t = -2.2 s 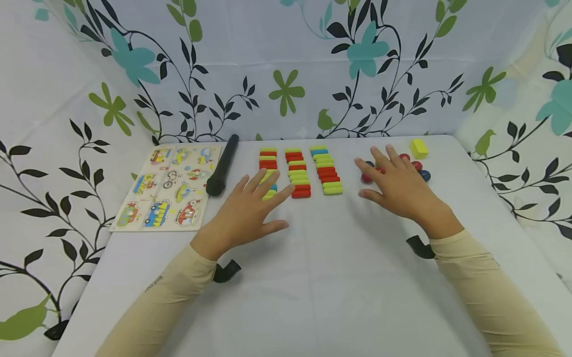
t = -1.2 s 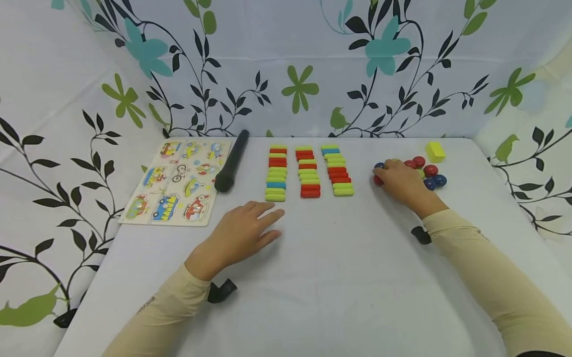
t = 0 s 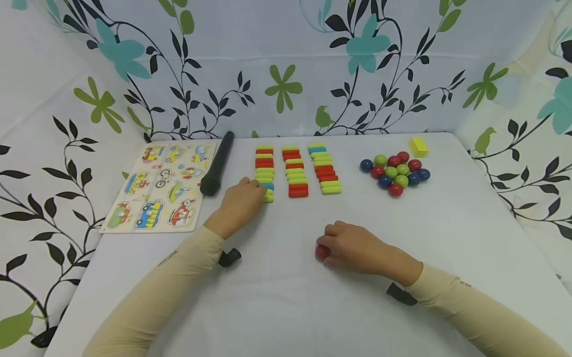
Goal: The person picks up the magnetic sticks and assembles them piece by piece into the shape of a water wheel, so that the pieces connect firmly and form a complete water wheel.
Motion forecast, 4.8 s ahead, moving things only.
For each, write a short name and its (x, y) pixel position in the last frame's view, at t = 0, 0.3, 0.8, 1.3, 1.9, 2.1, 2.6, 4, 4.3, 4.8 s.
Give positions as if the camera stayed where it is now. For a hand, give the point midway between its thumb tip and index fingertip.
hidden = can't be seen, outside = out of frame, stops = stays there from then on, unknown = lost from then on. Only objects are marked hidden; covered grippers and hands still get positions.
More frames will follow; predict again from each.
red magnetic ball: (325, 240) (321, 252) (320, 251) (315, 254) stops
lime green magnetic stick: (268, 198) (269, 199) (277, 222) (300, 253) (299, 252) (299, 251) (298, 251) (299, 251) (299, 252) (297, 257)
lime green magnetic stick: (332, 190) (332, 190) (332, 190) (332, 190) (332, 190) (332, 190) (327, 191) (312, 243) (302, 241) (302, 241)
left hand: (257, 197) (257, 197) (268, 222) (291, 251) (290, 250) (290, 250) (288, 250) (289, 247) (289, 251) (286, 258)

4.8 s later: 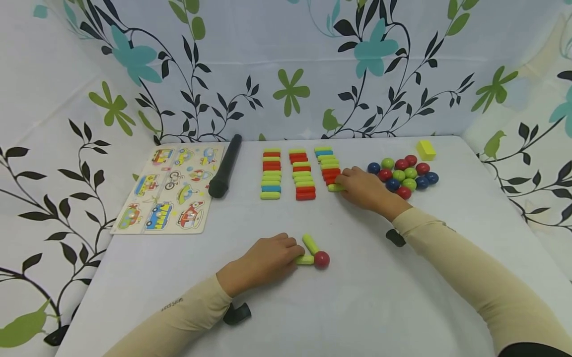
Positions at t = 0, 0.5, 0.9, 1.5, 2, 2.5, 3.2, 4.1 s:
lime green magnetic stick: (334, 187) (332, 222) (325, 244) (323, 238) (320, 239) (312, 234) (306, 236) (306, 236)
red magnetic stick: (332, 181) (332, 181) (332, 181) (334, 184) (334, 184) (335, 206) (327, 236) (326, 232)
left hand: (294, 260) (293, 259) (293, 258) (298, 264) (298, 246) (295, 251) (294, 253) (294, 256)
right hand: (333, 192) (328, 223) (320, 243) (332, 191) (334, 187) (332, 207) (324, 235) (328, 181)

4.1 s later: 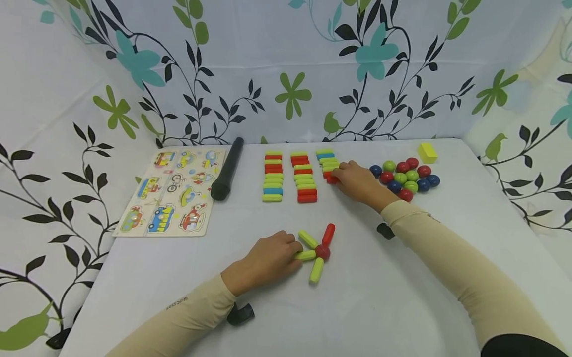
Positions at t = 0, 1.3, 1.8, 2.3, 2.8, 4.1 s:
lime green magnetic stick: (316, 270) (320, 271) (328, 274) (334, 274) stops
lime green magnetic stick: (306, 255) (310, 256) (309, 266) (314, 272) stops
lime green magnetic stick: (307, 239) (307, 241) (310, 249) (308, 254) stops
red magnetic stick: (328, 234) (326, 234) (322, 235) (317, 236) stops
red magnetic stick: (332, 180) (336, 246) (336, 243) (334, 238) stops
red magnetic stick: (329, 175) (329, 175) (329, 175) (329, 175) (331, 176) (338, 251)
right hand: (330, 183) (334, 248) (333, 246) (334, 183) (329, 179) (338, 254)

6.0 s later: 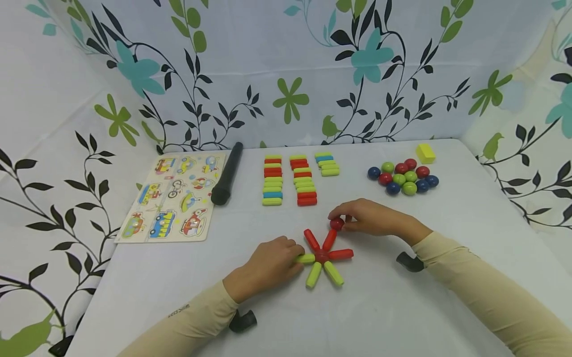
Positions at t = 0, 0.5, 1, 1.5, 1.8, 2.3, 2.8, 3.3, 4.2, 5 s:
lime green magnetic stick: (333, 274) (335, 271) (339, 267) (341, 267) (341, 267) (341, 267) (342, 263) (342, 268) (342, 268) (342, 261)
lime green magnetic stick: (314, 275) (316, 274) (322, 276) (324, 277) (326, 279) (326, 279) (331, 279) (329, 282) (329, 282) (335, 279)
lime green magnetic stick: (306, 259) (306, 259) (307, 265) (309, 267) (311, 267) (309, 271) (312, 275) (310, 278) (310, 278) (317, 280)
red magnetic stick: (312, 240) (311, 240) (307, 244) (307, 245) (307, 248) (309, 251) (307, 255) (307, 256) (307, 258) (307, 261)
red magnetic stick: (330, 240) (328, 240) (323, 239) (322, 240) (320, 241) (320, 241) (315, 241) (316, 244) stops
red magnetic stick: (341, 254) (340, 251) (338, 247) (337, 247) (336, 247) (336, 247) (332, 244) stops
red magnetic ball: (337, 224) (334, 225) (324, 222) (322, 223) (318, 223) (318, 223) (310, 224) (311, 227) (311, 227) (303, 230)
dark blue magnetic ball: (392, 188) (379, 203) (366, 218) (351, 236) (350, 235) (349, 236) (341, 230) (345, 236) (345, 236) (339, 231)
lime green magnetic stick: (331, 173) (331, 173) (331, 173) (331, 173) (331, 173) (331, 173) (330, 173) (331, 180) (324, 229) (321, 230)
left hand: (299, 261) (300, 263) (303, 271) (304, 272) (304, 271) (300, 251) (298, 254) (298, 256) (298, 257) (298, 262)
right hand: (330, 226) (377, 187) (362, 216) (346, 237) (345, 235) (332, 192) (331, 172) (327, 184) (322, 233) (356, 174)

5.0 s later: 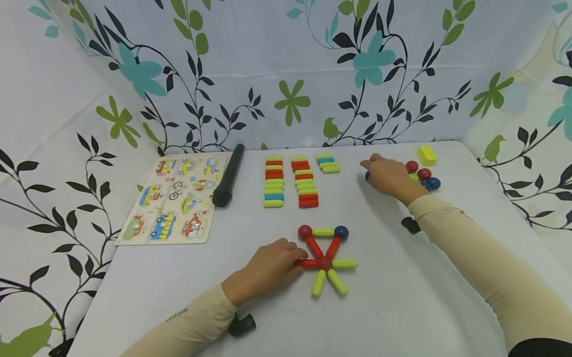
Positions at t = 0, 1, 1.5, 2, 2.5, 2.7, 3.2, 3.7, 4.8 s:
dark blue magnetic ball: (368, 177) (366, 254) stops
red magnetic ball: (386, 178) (386, 178) (386, 178) (386, 178) (386, 178) (386, 178) (383, 183) (366, 280) (353, 301)
right hand: (357, 175) (359, 254) (356, 258) (354, 255) (368, 216) (382, 187) (375, 183) (358, 277) (347, 306)

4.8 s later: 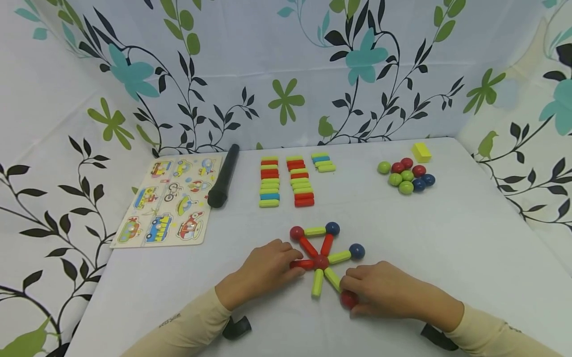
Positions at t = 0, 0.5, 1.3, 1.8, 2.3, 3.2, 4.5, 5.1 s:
lime green magnetic stick: (326, 169) (326, 169) (324, 169) (327, 176) (342, 218) (346, 242) stops
lime green magnetic stick: (324, 164) (324, 164) (324, 164) (324, 164) (324, 164) (324, 164) (324, 170) (347, 229)
right hand: (342, 304) (342, 301) (323, 169) (328, 178) (337, 220) (338, 242) (323, 173) (342, 233)

